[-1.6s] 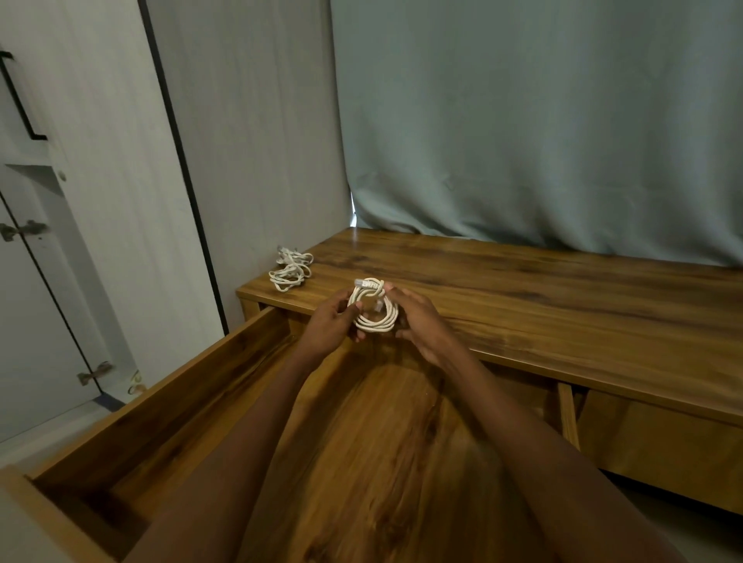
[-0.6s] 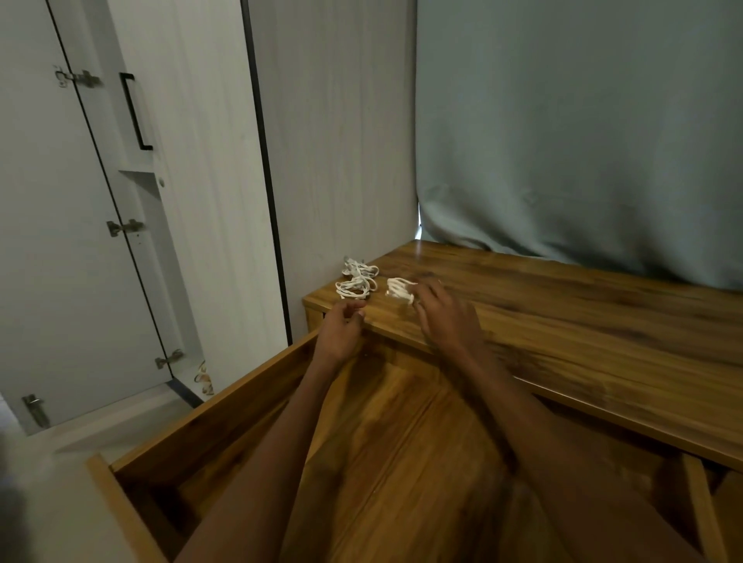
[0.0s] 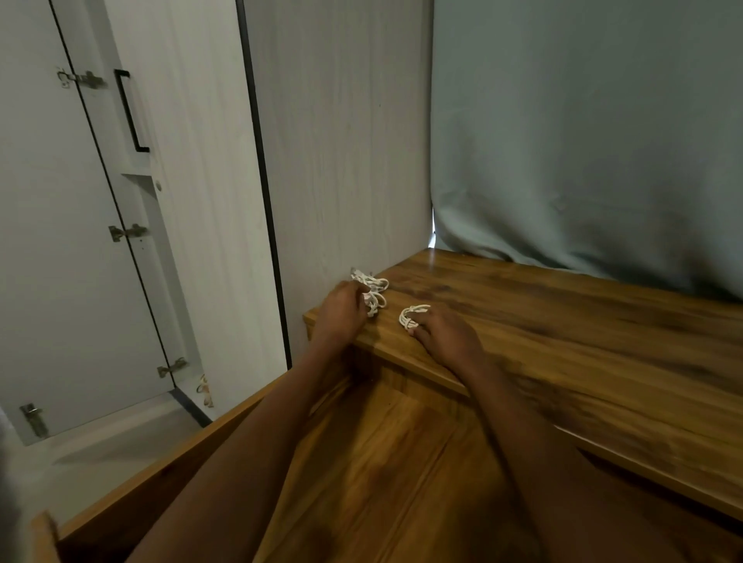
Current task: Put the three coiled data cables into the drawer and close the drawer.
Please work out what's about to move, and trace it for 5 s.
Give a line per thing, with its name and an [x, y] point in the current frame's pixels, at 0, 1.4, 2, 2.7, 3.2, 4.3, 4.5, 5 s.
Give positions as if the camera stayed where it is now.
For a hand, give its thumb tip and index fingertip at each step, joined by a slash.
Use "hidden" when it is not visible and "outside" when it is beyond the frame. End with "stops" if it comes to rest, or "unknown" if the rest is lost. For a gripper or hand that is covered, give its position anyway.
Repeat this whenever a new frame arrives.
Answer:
white coiled data cable: [416, 317] [456, 317] [576, 436] outside [631, 559] [647, 557] stops
white coiled data cable: [371, 302] [433, 251] [475, 414] [555, 514] [575, 505] [553, 494] stops
white coiled data cable: [370, 282] [370, 282] [370, 282] [370, 282] [370, 282] [370, 282] [370, 282] [386, 302]
left hand: [363, 292]/[367, 287] [426, 239]/[425, 252] [477, 399]/[471, 411] [549, 537]/[546, 510] [549, 521]/[566, 498] [369, 329]/[359, 275] [360, 328]/[362, 272] [385, 326]/[385, 300]
right hand: [411, 326]/[406, 313] [455, 333]/[450, 314] [579, 438]/[562, 410] outside/[620, 553] outside/[624, 523] [427, 359]/[433, 346] [410, 344]/[418, 330] [416, 333]/[431, 300]

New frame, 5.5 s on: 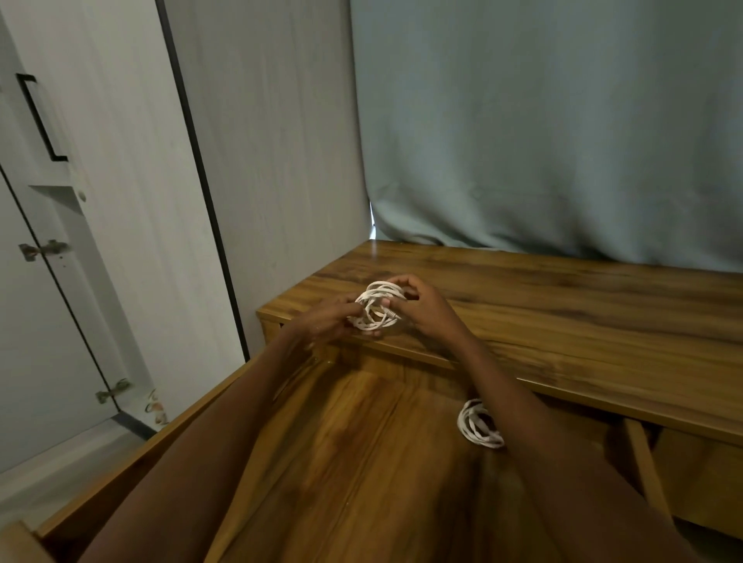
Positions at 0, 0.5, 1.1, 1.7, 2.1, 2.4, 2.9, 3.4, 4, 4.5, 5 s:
white coiled data cable: [378, 305] [407, 309] [425, 314] [432, 326] [439, 336] [427, 335] [427, 344] [424, 338] [427, 342] [431, 355] [459, 364]
left hand: [366, 316]/[379, 311] [399, 297]/[409, 308] [410, 290]/[416, 299] [422, 301]/[428, 315] [424, 308]/[434, 337] [414, 308]/[413, 339] [419, 317]/[422, 350] [414, 314]/[410, 352] [418, 314]/[423, 334] [428, 324]/[431, 351] [454, 335]/[454, 365]
right hand: [382, 301]/[385, 286] [415, 298]/[410, 291] [445, 329]/[441, 290] [442, 314]/[444, 304] [435, 321]/[430, 315] [445, 342]/[432, 332] [454, 336]/[445, 330] [464, 320]/[459, 308] [444, 319]/[435, 307] [429, 347]/[430, 337] [449, 352]/[449, 358]

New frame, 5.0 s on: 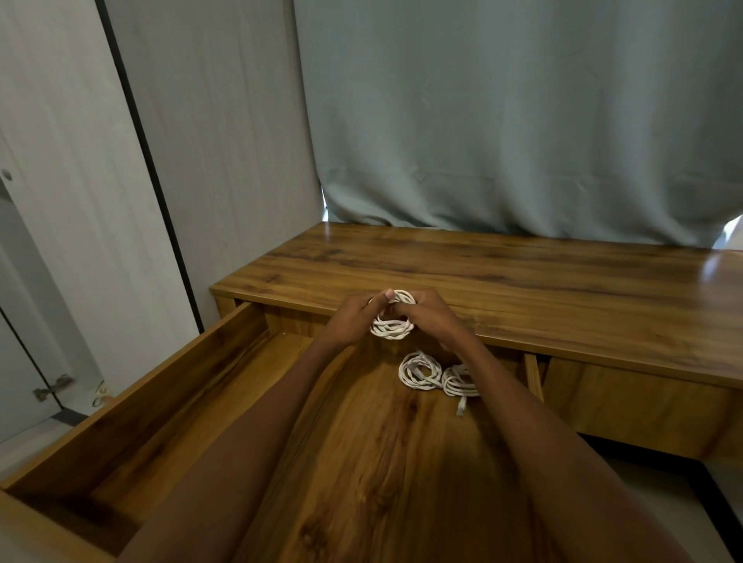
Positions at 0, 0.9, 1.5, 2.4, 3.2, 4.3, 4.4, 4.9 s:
white coiled data cable: [392, 316] [377, 314] [383, 313] [381, 303] [394, 321] [418, 321] [423, 322] [431, 319]
left hand: [390, 293]/[390, 319] [373, 289]/[371, 303] [374, 288]/[376, 305] [365, 284]/[380, 301] [386, 324]/[388, 299] [417, 321]/[425, 322] [421, 322]/[428, 318] [417, 310]/[421, 328]
right hand: [387, 310]/[387, 315] [382, 306]/[398, 319] [394, 313]/[387, 301] [395, 297]/[386, 293] [401, 302]/[394, 294] [426, 278]/[420, 299] [433, 278]/[425, 302] [441, 271]/[427, 296]

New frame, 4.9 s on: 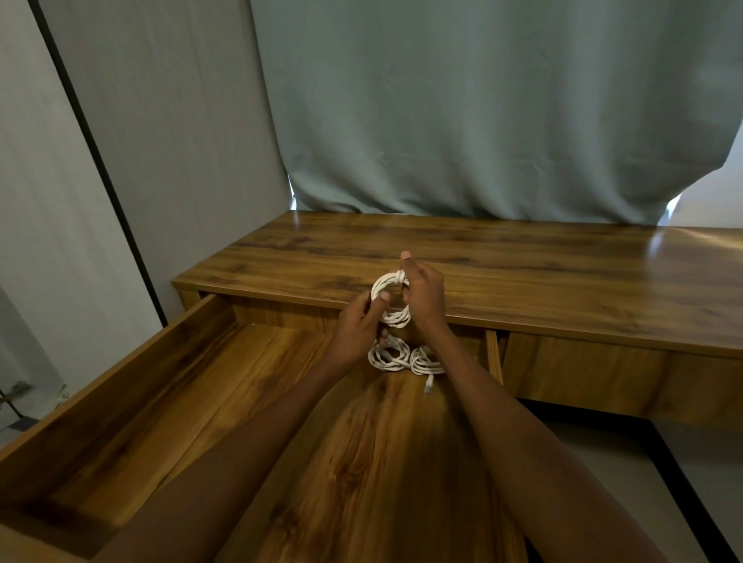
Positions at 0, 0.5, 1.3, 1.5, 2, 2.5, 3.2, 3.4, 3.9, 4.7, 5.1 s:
white coiled data cable: [391, 300] [387, 344] [392, 409] [392, 409] [392, 399] [395, 400] outside outside outside hidden hidden
wooden desk drawer: [282, 435] [282, 435] [282, 435] [282, 435] [282, 435] [282, 435] [252, 477] [250, 481] [276, 438] [328, 343] [331, 337]
left hand: [381, 293]/[386, 310] [371, 341]/[380, 333] [367, 395]/[380, 382] [373, 396]/[384, 380] [374, 400]/[386, 380] [378, 390]/[388, 373] outside/[351, 495] outside/[342, 505] [371, 479]/[346, 406] [407, 387]/[389, 345] [407, 383]/[394, 344]
right hand: [404, 253]/[391, 278] [404, 332]/[390, 327] [414, 404]/[395, 387] [410, 407]/[392, 377] [406, 413]/[399, 357] [410, 404]/[413, 342] outside/[425, 497] outside/[435, 534] [424, 495]/[460, 430] [452, 367]/[477, 333] [450, 383]/[463, 349]

